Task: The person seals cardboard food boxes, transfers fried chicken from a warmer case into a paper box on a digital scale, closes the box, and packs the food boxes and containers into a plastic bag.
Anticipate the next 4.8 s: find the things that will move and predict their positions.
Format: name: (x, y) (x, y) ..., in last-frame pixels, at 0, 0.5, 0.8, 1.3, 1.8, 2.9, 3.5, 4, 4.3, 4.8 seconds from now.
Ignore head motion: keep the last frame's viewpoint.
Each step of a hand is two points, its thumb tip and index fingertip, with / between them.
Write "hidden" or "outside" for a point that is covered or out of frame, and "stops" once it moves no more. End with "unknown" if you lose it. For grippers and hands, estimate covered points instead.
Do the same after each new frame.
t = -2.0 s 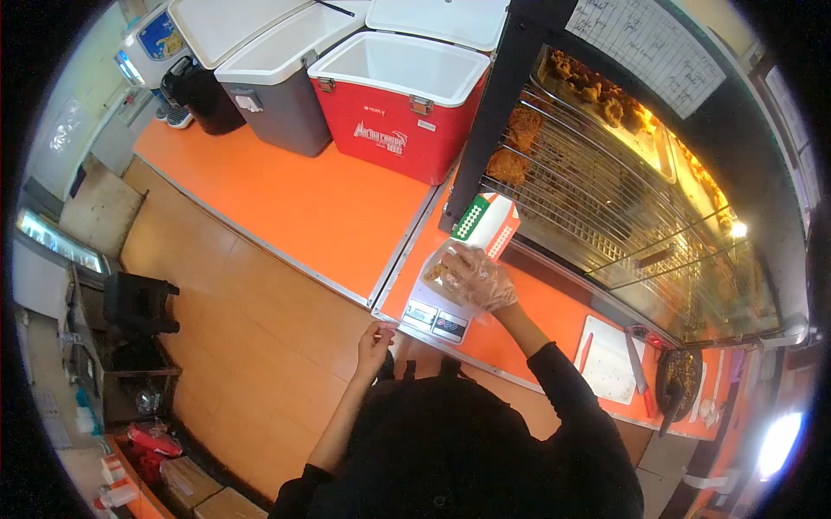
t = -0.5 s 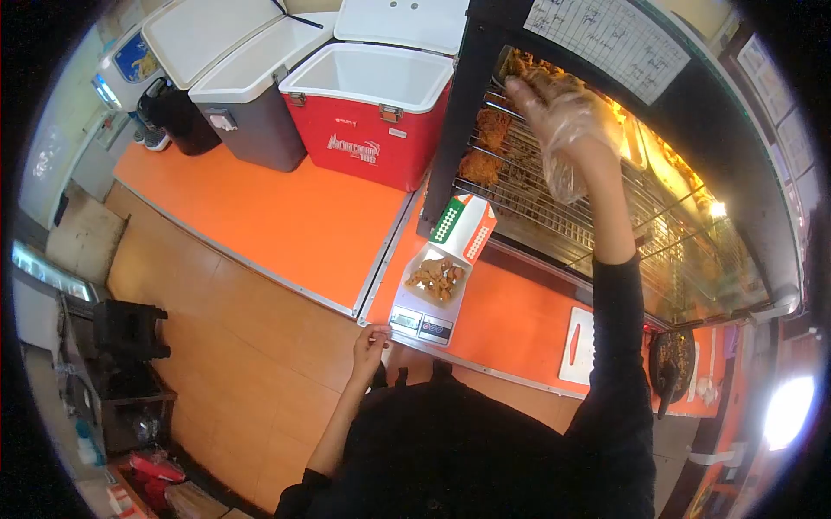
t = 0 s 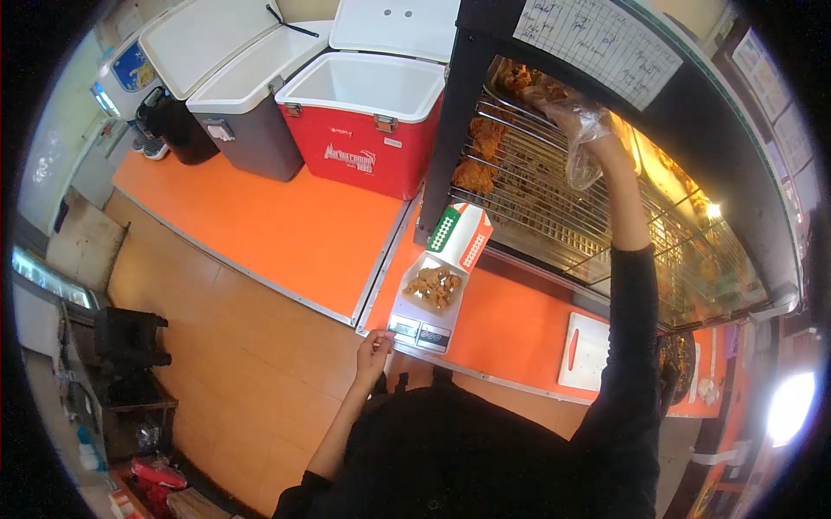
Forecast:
white, green and orange paper food box: (443, 266) (443, 266) (443, 266) (443, 266) (442, 264) (455, 297) (450, 274) stops
left hand: (387, 341)/(392, 337) (394, 340)/(398, 335) (408, 328)/(398, 310) (402, 333)/(393, 314) (376, 329)/(377, 319) (415, 315)/(411, 293) (381, 304)/(379, 288) (348, 323)/(352, 318) (371, 330)/(372, 322) (541, 382)/(547, 324)
right hand: (547, 104)/(539, 83) (533, 131)/(530, 112) (426, 282)/(418, 265) (451, 278)/(446, 255) (465, 276)/(461, 260) (477, 290)/(479, 289) (481, 302)/(494, 287) (534, 278)/(539, 270) (569, 216)/(575, 197) (597, 248)/(624, 235)

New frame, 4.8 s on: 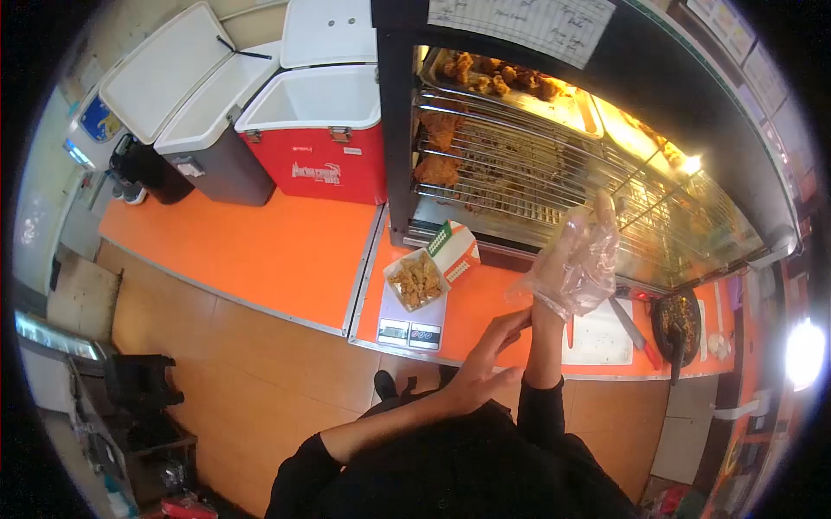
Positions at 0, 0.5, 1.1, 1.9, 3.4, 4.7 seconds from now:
white, green and orange paper food box: (428, 270) (428, 270) (428, 270) (428, 270) (536, 329) (659, 385)
sliding glass warmer door: (630, 218) (630, 218) (636, 215) (524, 183) (540, 195) hidden
left hand: (524, 368)/(524, 307) (506, 325)/(516, 278) (503, 174)/(484, 143) (439, 180)/(420, 150) (512, 377)/(526, 364) (674, 373)/(667, 373)
right hand: (562, 221)/(590, 203) (495, 289)/(511, 259) (607, 227)/(626, 216) (460, 208)/(461, 175) (553, 379)/(553, 366) (684, 372)/(670, 377)

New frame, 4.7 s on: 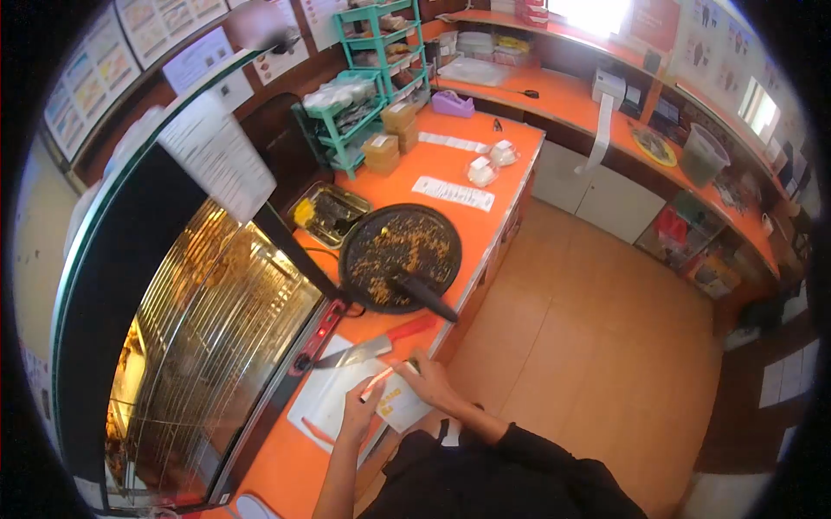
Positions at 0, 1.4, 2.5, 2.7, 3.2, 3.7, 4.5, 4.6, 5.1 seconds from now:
white, green and orange paper food box: (400, 396) (494, 102) (486, 98) (487, 100) (458, 127) (451, 148) (453, 155) (453, 158) (445, 148)
left hand: (383, 383)/(389, 380) (490, 112)/(485, 116) (482, 103)/(476, 107) (483, 104)/(478, 108) (446, 128)/(444, 132) (442, 149)/(438, 155) (441, 144)/(436, 147) (442, 147)/(436, 148) (455, 142)/(436, 135)
right hand: (393, 362)/(408, 364) (475, 98)/(479, 103) (466, 92)/(470, 97) (468, 93)/(471, 97) (443, 114)/(449, 124) (436, 133)/(441, 140) (433, 138)/(435, 145) (432, 141)/(437, 145) (464, 100)/(465, 100)

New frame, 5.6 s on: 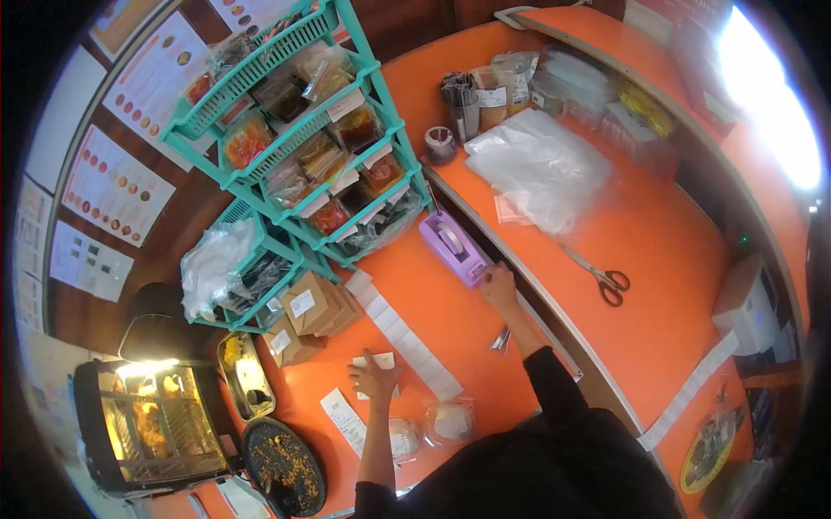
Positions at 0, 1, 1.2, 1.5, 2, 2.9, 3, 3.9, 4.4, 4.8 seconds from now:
white, green and orange paper food box: (377, 374) (459, 318) (452, 315) (446, 313) stops
clear plastic bag: hidden hidden (557, 175) (565, 183) (575, 197) (299, 386) (303, 395) (254, 403) (257, 416) (290, 420)
left hand: (397, 365)/(364, 351) (487, 325)/(455, 281) (469, 325)/(455, 281) (468, 331)/(445, 280) (489, 302)/(483, 285) (281, 418)/(261, 412) (305, 416)/(282, 407) (235, 447)/(222, 451) (268, 441)/(259, 433) (276, 435)/(257, 427)
right hand: (484, 274)/(482, 274) (485, 312)/(481, 302) (582, 186)/(587, 176) (594, 173)/(595, 172) (589, 189)/(579, 183) (325, 336)/(328, 329) (313, 358)/(319, 352) (316, 332)/(317, 327) (271, 395)/(258, 392) (292, 385)/(271, 364)

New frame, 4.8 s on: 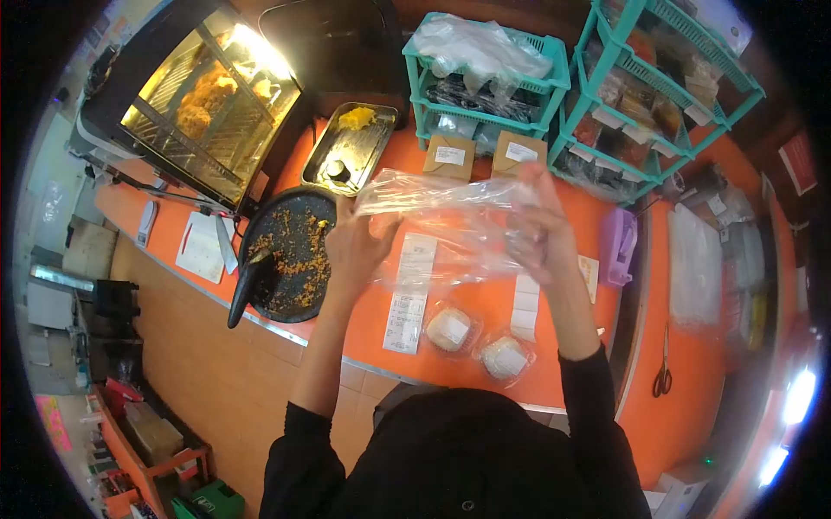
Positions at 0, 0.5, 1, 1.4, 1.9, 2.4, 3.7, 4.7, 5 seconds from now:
clear plastic bag: (448, 227) (456, 239) (467, 266) (468, 251) (457, 248) (468, 248) (464, 247) (464, 254) (463, 255)
clear disposable plastic glove: hidden hidden hidden (486, 46) (486, 137) (471, 246) hidden hidden hidden
clear disposable plastic glove: hidden hidden hidden hidden hidden (475, 49) (459, 100) (464, 251) hidden
clear disposable plastic glove: hidden hidden hidden hidden hidden hidden hidden outside (478, 101)
left hand: (390, 223)/(378, 197) (390, 236)/(411, 196) (410, 267)/(417, 238) (417, 268)/(429, 241) (416, 264)/(430, 228) (424, 264)/(432, 224) (411, 261)/(421, 217) (414, 269)/(423, 223) (414, 267)/(421, 222)
right hand: (513, 205)/(517, 169) (510, 240)/(500, 210) (513, 280)/(518, 245) (482, 38)/(493, 38) (456, 152)/(458, 139) (489, 41)/(495, 41) (444, 125)/(454, 127) outside (473, 140)/(479, 132)

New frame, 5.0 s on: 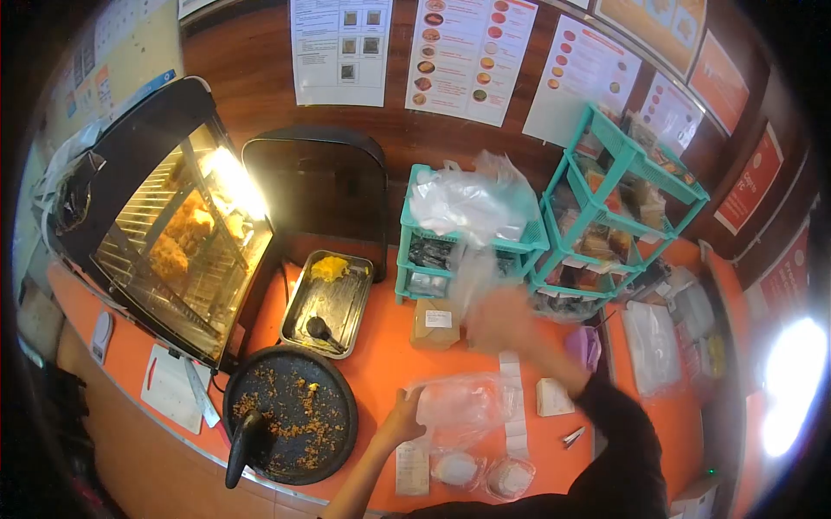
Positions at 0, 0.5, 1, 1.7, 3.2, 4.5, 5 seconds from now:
clear plastic bag: (465, 409) (464, 407) (456, 399) (447, 408) (440, 408) (443, 405) (456, 399)
brown cardboard food box with label: (438, 319) (438, 319) (438, 319) (433, 335) (425, 405) (432, 403) (431, 400)
brown cardboard food box with label: (435, 341) (435, 341) (435, 341) (427, 355) (471, 399) stops
brown cardboard food box with label: (504, 313) (504, 313) (504, 313) (504, 313) (504, 313) (432, 335) (431, 337)
clear disposable plastic glove: (475, 275) (464, 404) hidden hidden hidden hidden hidden
left hand: (421, 426)/(422, 385) (422, 424)/(419, 382) (418, 419)/(420, 377) (404, 423)/(404, 387) (385, 431)/(393, 393) (446, 426)/(444, 379) (428, 419)/(425, 385)
right hand: (482, 322)/(484, 312) (467, 219)/(477, 215) (467, 411)/(457, 401) (439, 362)/(419, 319) (425, 418)/(407, 383) (429, 358)/(426, 314) (497, 341)/(488, 296)

